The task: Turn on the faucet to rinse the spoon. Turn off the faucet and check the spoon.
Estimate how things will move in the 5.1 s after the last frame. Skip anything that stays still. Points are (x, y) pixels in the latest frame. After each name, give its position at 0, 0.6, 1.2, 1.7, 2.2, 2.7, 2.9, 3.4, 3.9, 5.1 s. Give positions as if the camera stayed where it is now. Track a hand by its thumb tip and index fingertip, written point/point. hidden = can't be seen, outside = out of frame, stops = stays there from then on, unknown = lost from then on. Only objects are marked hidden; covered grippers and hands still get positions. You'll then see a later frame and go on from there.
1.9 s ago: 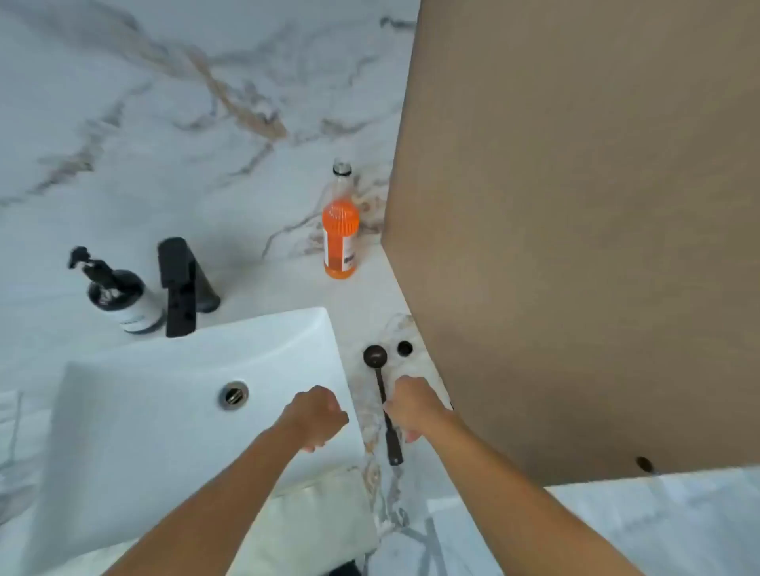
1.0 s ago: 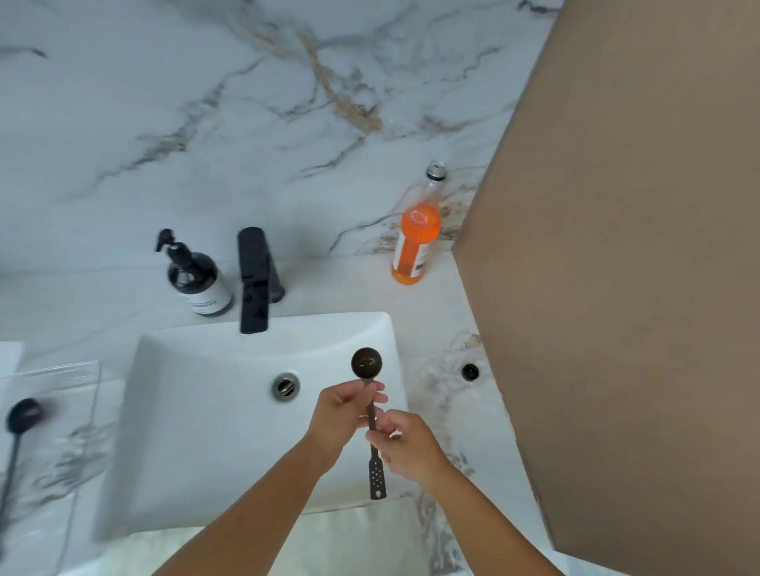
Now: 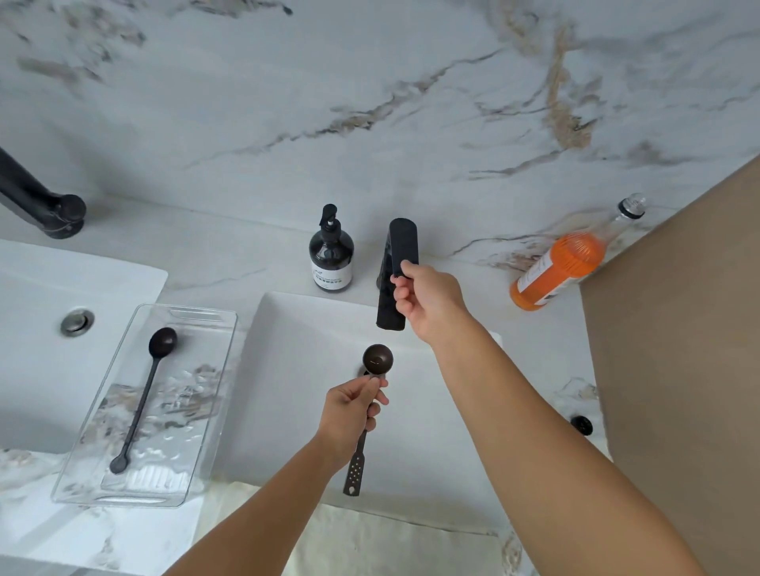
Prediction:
dark brown spoon with perforated handle: (365, 420) (367, 414) (370, 401) (370, 404) (357, 397) (366, 392) (363, 394) (364, 400) (365, 403) (387, 408)
left hand: (377, 382)/(390, 389) (379, 374)/(391, 381) (381, 364)/(393, 376) (383, 365)/(399, 375) (375, 338)/(378, 371) (377, 343)/(387, 364) (380, 344)/(380, 374) (378, 358)/(376, 396) (370, 377)/(388, 377) (401, 350)/(386, 407)
right hand: (400, 271)/(397, 278) (431, 309)/(421, 310) (387, 357)/(377, 350) (383, 344)/(383, 347) (386, 344)/(379, 351) (395, 351)/(376, 345) (389, 361)/(368, 345) (391, 348)/(386, 335) (417, 288)/(396, 258) (401, 346)/(390, 327)

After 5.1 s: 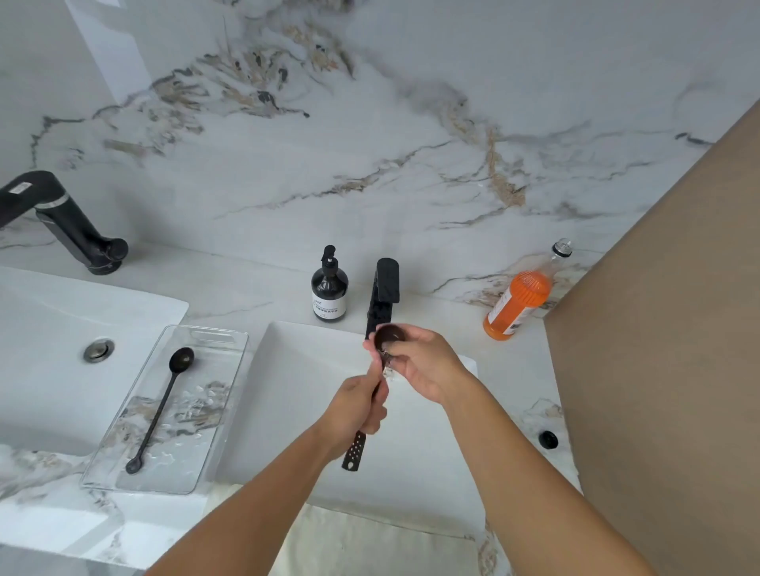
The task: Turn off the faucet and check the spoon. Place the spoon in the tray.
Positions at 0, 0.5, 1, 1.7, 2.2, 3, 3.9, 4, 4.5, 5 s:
dark brown spoon with perforated handle: (370, 398) (403, 317) (415, 283) (399, 285) (391, 271) (337, 303) (192, 394) (193, 394) (196, 408) (195, 415)
left hand: (382, 349)/(370, 397) (402, 328)/(412, 357) (406, 331)/(417, 329) (375, 338)/(385, 330) (383, 332)/(381, 337) (340, 362)/(338, 357) (177, 424)/(180, 423) (184, 422)/(184, 424) (184, 441)/(188, 444) (179, 446)/(187, 442)
right hand: (383, 351)/(375, 336) (421, 269)/(409, 252) (430, 221)/(418, 190) (442, 216)/(418, 199) (383, 302)/(375, 296) (333, 325)/(335, 325) (186, 408)/(202, 399) (189, 411)/(200, 403) (196, 415)/(201, 407) (208, 387)/(219, 379)

